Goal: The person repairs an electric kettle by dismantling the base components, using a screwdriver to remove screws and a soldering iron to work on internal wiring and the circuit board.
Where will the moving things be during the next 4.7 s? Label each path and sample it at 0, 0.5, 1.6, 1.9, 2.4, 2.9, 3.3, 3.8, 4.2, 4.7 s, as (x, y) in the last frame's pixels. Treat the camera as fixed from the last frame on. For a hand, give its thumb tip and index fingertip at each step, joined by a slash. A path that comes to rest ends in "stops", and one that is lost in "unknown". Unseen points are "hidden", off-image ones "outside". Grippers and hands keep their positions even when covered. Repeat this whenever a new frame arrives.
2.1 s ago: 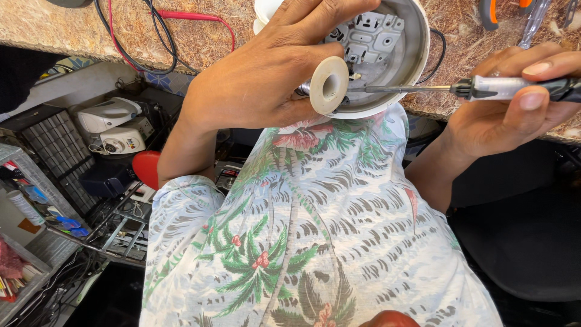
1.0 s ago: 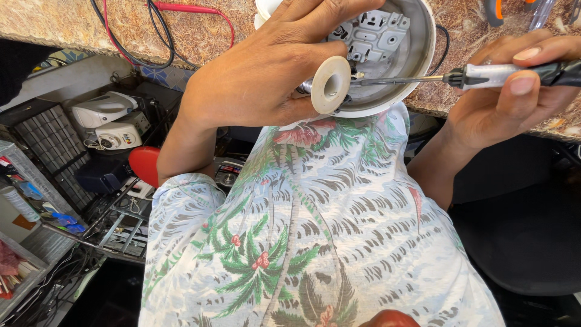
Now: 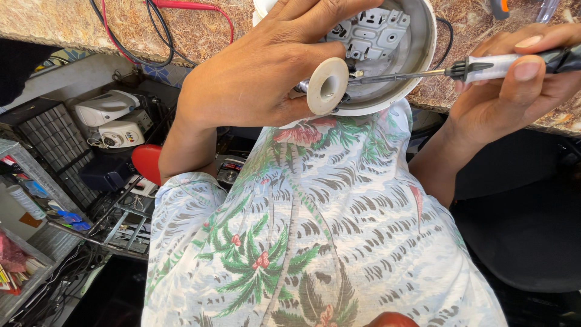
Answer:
soldering iron: (478, 69) (477, 73) (476, 76) (476, 76) (477, 76) (478, 76) (477, 74) (486, 77) (513, 122) (543, 125)
white solder spool: (325, 86) (325, 87) (325, 88) (325, 88) (325, 84) (325, 82) (325, 81) (325, 82) (326, 79) (316, 68)
left hand: (351, 105)/(320, 84) (351, 106)/(323, 82) (345, 98)/(323, 79) (348, 104)/(323, 76) (342, 101)/(326, 73) (333, 99)/(325, 73) (332, 101)/(325, 73) (336, 100)/(327, 75) (339, 103)/(323, 72) (336, 86)/(320, 60)
right hand: (531, 60)/(521, 50) (528, 63)/(518, 54) (527, 68)/(521, 57) (528, 68)/(518, 58) (529, 67)/(519, 59) (531, 66)/(519, 58) (535, 64)/(522, 56) (549, 76)/(533, 62) (580, 139)/(541, 138) outside/(558, 146)

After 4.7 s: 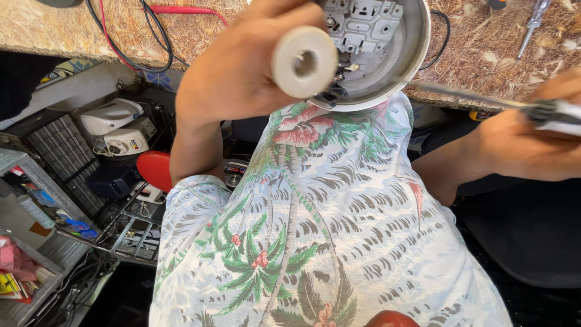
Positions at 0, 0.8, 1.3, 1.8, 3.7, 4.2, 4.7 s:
soldering iron: (540, 112) outside outside outside (500, 20) (507, 15) (523, 33)
white solder spool: (304, 63) outside outside outside hidden hidden hidden
white electric kettle: (363, 41) (363, 41) (363, 41) (363, 41) (371, 50) (368, 41) (363, 48)
left hand: (327, 81)/(309, 55) outside outside outside unknown
right hand: outside/(558, 132) outside outside outside (443, 71)/(486, 30) (442, 63)/(489, 24) (455, 72)/(501, 42)

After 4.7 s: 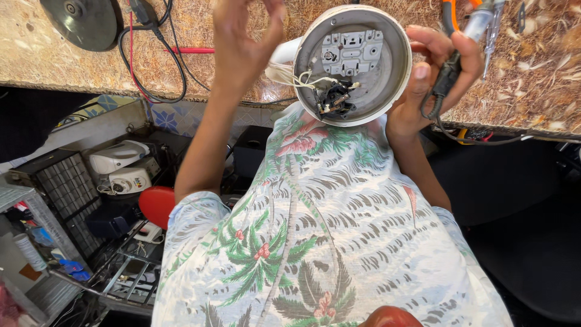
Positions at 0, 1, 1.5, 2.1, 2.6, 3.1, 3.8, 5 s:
soldering iron: (472, 32) (505, 32) (466, 73) (439, 91) (433, 93) (416, 101) (408, 81) (499, 111)
small wire piece: hidden (343, 62) (356, 80) (365, 99) (363, 98) (354, 102) (349, 99) hidden
right hand: (426, 67)/(457, 41) (445, 78)/(482, 54) (392, 103)/(432, 96) (367, 112)/(403, 115) (360, 110)/(395, 115) (354, 116)/(379, 121) (353, 109)/(375, 102) (489, 159)/(516, 125)

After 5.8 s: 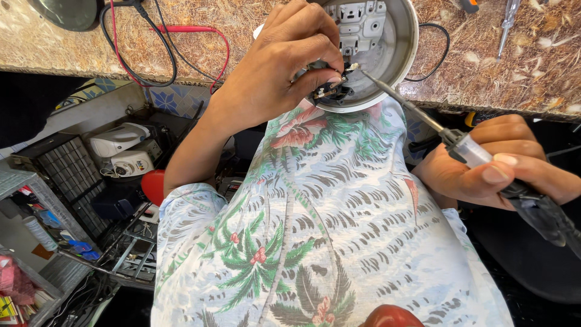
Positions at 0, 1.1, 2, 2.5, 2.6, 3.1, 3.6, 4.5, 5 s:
soldering iron: (470, 153) (488, 118) (446, 66) (436, 67) (435, 68) (433, 68) (429, 69) (529, 77) (458, 91)
white electric kettle: (356, 44) (353, 26) (338, 36) (335, 39) (335, 39) (335, 40) (333, 41) (333, 38) (332, 35)
left hand: (345, 73)/(339, 71) (339, 84)/(339, 80) (332, 95)/(327, 89) (329, 95)/(322, 92) (328, 95)/(323, 92) (328, 94)/(324, 90) stops
right hand: (502, 172)/(497, 162) (553, 115)/(514, 134) (497, 25)/(481, 84) (478, 29)/(486, 64) (478, 29)/(484, 64) (477, 28)/(480, 72) (472, 27)/(480, 59) (562, 125)/(539, 115) (496, 85)/(499, 86)

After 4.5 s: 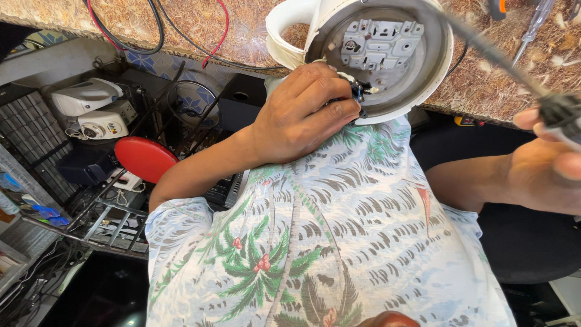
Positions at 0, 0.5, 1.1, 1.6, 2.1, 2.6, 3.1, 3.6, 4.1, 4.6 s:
soldering iron: (554, 109) (499, 128) (486, 119) (478, 120) (480, 117) (478, 116) (475, 115) (474, 115) (471, 120) (469, 127)
right hand: (576, 164)/(553, 147) (548, 137)/(540, 128) (523, 123)/(529, 116) (513, 120)/(527, 115) (524, 116)/(528, 114) (524, 113)/(530, 111) (523, 108)/(523, 112) (518, 106)/(523, 113) (509, 113)/(519, 118) (507, 127)/(508, 125)

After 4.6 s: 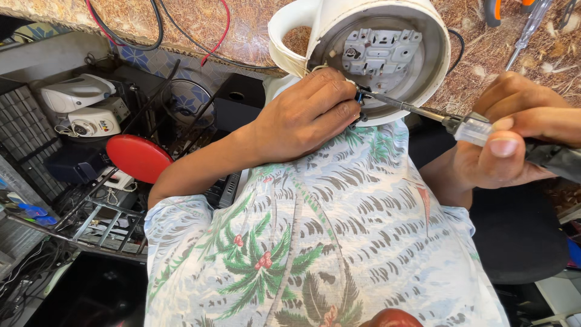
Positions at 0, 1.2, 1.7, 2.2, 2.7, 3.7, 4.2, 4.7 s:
soldering iron: (470, 130) (472, 121) (475, 121) (471, 122) (490, 135) (492, 126) (481, 119) (477, 115)
right hand: (507, 129)/(507, 128) (514, 114)/(512, 122) (514, 115)/(511, 121) (509, 116)/(510, 123) (537, 133)/(523, 140) (541, 119)/(532, 128) (532, 109)/(527, 119) (525, 101)/(517, 111)

